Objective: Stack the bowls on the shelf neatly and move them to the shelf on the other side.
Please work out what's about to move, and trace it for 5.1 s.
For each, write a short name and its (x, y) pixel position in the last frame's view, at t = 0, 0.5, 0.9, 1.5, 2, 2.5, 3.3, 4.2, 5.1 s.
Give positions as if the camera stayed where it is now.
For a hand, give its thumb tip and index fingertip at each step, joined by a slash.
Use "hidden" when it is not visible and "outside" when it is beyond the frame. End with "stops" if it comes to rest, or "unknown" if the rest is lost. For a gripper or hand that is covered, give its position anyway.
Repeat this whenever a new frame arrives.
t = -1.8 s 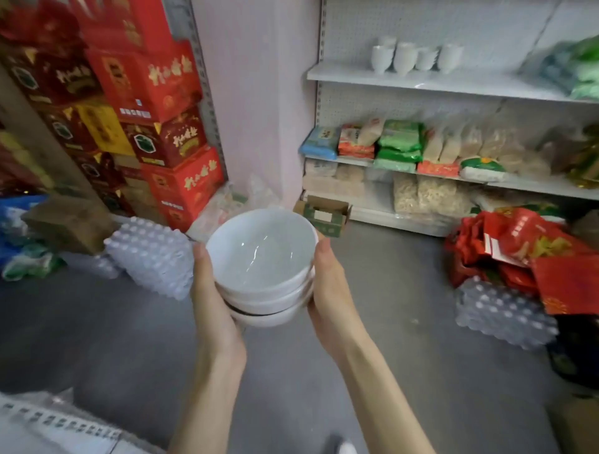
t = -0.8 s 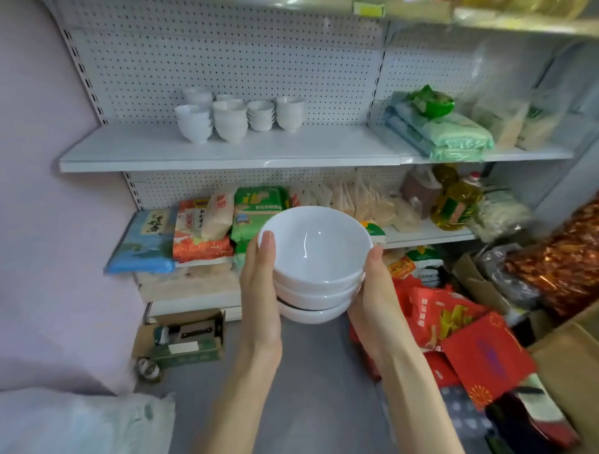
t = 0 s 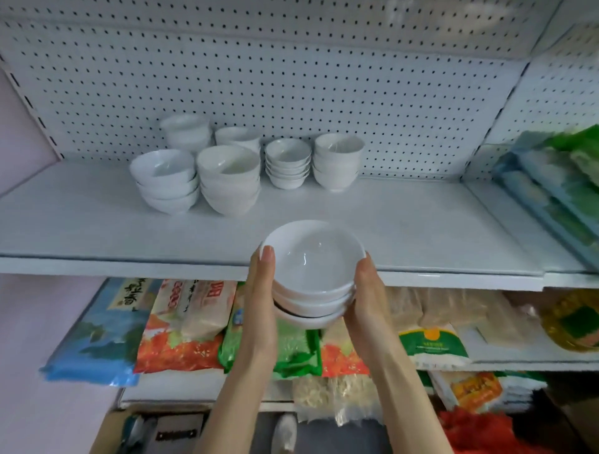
stack of three white bowls: (312, 272) (289, 206) (290, 198) (287, 191) (288, 180) (290, 174) hidden hidden hidden
left hand: (269, 246)/(274, 234) (269, 178)/(275, 187) (278, 185)/(275, 183) (261, 192)/(264, 190) (275, 176)/(272, 170) (278, 180)/(272, 175) unknown
right hand: (350, 256)/(334, 235) (310, 190)/(309, 191) (303, 184)/(306, 186) (287, 217)/(313, 187) (288, 203)/(311, 176) (294, 199)/(319, 160) unknown

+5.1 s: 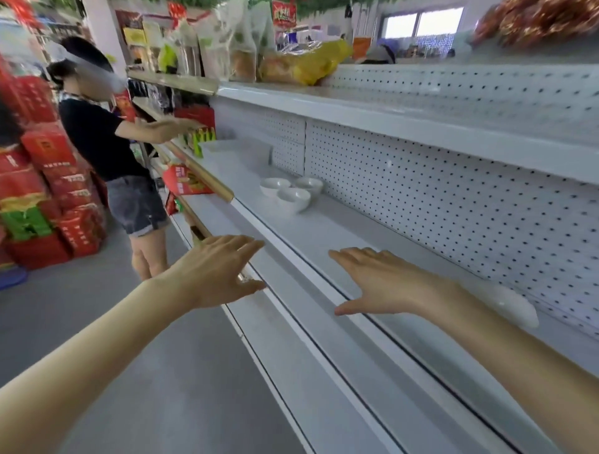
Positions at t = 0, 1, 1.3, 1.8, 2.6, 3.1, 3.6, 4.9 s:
cream ceramic bowl: (274, 187) (274, 187) (274, 187) (276, 186) (284, 197) (285, 203) (298, 178) (316, 211)
cream ceramic bowl: (293, 199) (293, 199) (293, 199) (295, 200) (322, 224) (313, 230) stops
left hand: (271, 280)/(270, 231) (265, 178)/(276, 172) (265, 181)/(283, 176) (268, 191)/(285, 176) (275, 200)/(295, 187) (279, 195)/(289, 191) (284, 173)/(300, 169) (305, 203)/(315, 198)
right hand: (331, 307)/(326, 244) (291, 193)/(315, 189) (298, 197)/(315, 204) (296, 204)/(299, 204) (323, 221)/(324, 225) (280, 209)/(289, 213) (286, 185)/(300, 182) (307, 214)/(329, 213)

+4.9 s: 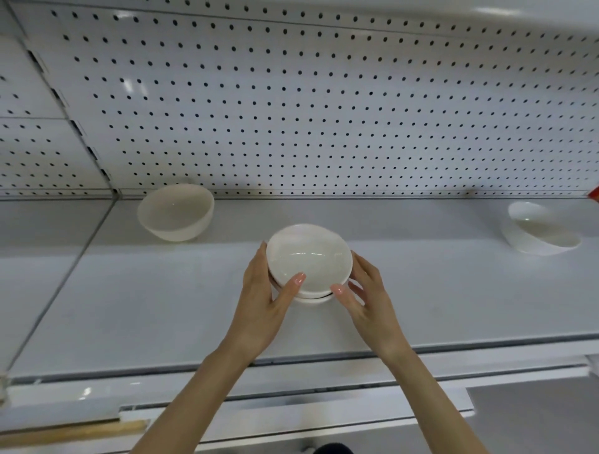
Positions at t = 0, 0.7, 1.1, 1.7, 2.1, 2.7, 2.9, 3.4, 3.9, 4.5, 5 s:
cream ceramic bowl: (309, 261) (313, 273) (313, 273) (313, 273) (313, 273) (313, 273) (313, 273) (349, 292) (515, 285) (559, 289) (576, 289)
cream ceramic bowl: (311, 298) (311, 298) (311, 298) (311, 298) (311, 298) (311, 298) (311, 298) (343, 300) (502, 292) (550, 296) (575, 296)
cream ceramic bowl: (176, 212) (170, 210) (168, 211) (258, 202) (306, 236) (321, 260) (327, 259) (372, 257) (568, 252) outside outside
left hand: (304, 271)/(276, 238) (157, 219)/(139, 198) (158, 215)/(158, 198) (242, 209)/(231, 171) (288, 238)/(265, 201) (286, 241)/(265, 224) (282, 241)/(260, 224) (337, 243)/(319, 228) (515, 245)/(471, 226) (519, 243)/(483, 230) (521, 242)/(475, 225)
right hand: (325, 287)/(337, 250) (185, 223)/(204, 197) (184, 217)/(192, 200) (296, 214)/(297, 195) (345, 258)/(338, 226) (346, 246)/(349, 245) (351, 243)/(335, 240) (379, 257)/(365, 243) (556, 245)/(505, 237) (579, 248)/(554, 256) (563, 236)/(546, 236)

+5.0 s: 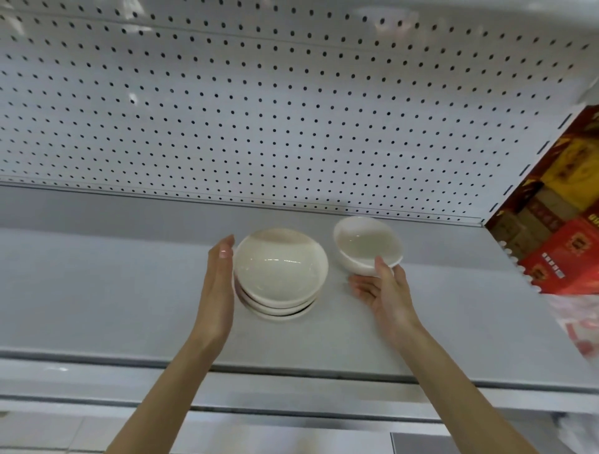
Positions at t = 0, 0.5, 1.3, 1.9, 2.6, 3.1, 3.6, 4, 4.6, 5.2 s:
cream ceramic bowl: (278, 308) (278, 308) (278, 308) (274, 309) (461, 432) hidden hidden hidden hidden hidden
cream ceramic bowl: (278, 316) (278, 316) (278, 316) (273, 317) (450, 441) hidden hidden hidden hidden hidden
cream ceramic bowl: (281, 269) (281, 269) (281, 269) (268, 299) (491, 434) hidden hidden hidden hidden hidden
cream ceramic bowl: (368, 246) (319, 212) (280, 252) (285, 257) (513, 362) hidden hidden hidden hidden hidden
left hand: (221, 246)/(235, 231) (250, 225)/(248, 184) (254, 266)/(239, 225) (226, 246)/(249, 229) (529, 431)/(490, 308) unknown
right hand: (374, 257)/(375, 258) (355, 222)/(336, 230) (302, 288)/(309, 230) (340, 245)/(306, 238) (569, 425)/(560, 366) unknown

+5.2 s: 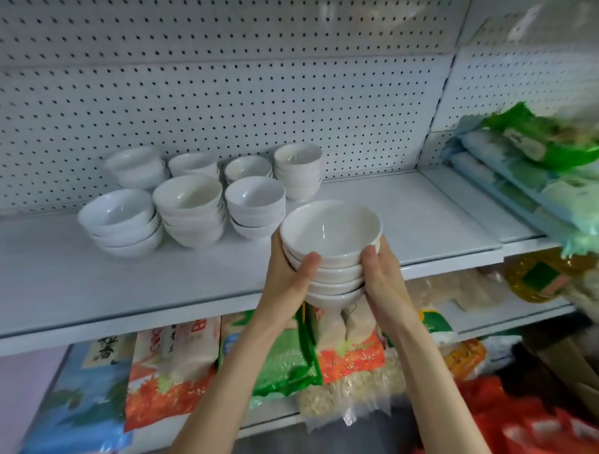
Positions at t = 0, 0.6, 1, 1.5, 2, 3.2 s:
cream ceramic bowl: (332, 288) (338, 238) (339, 241) (339, 242) (328, 237) (322, 219)
cream ceramic bowl: (333, 301) (340, 246) (340, 247) (340, 249) (328, 245) (322, 227)
cream ceramic bowl: (332, 275) (338, 231) (339, 234) (339, 235) (328, 231) (321, 210)
cream ceramic bowl: (331, 234) (334, 197) (334, 202) (335, 204) (326, 201) (318, 185)
left hand: (325, 250)/(303, 218) (339, 201)/(307, 193) (342, 207)/(308, 196) (341, 210)/(304, 196) (277, 212)/(263, 198) (282, 214)/(264, 201)
right hand: (362, 244)/(352, 221) (358, 193)/(345, 190) (359, 196)/(342, 195) (348, 224)/(345, 200) (333, 240)/(341, 201) (323, 222)/(334, 179)

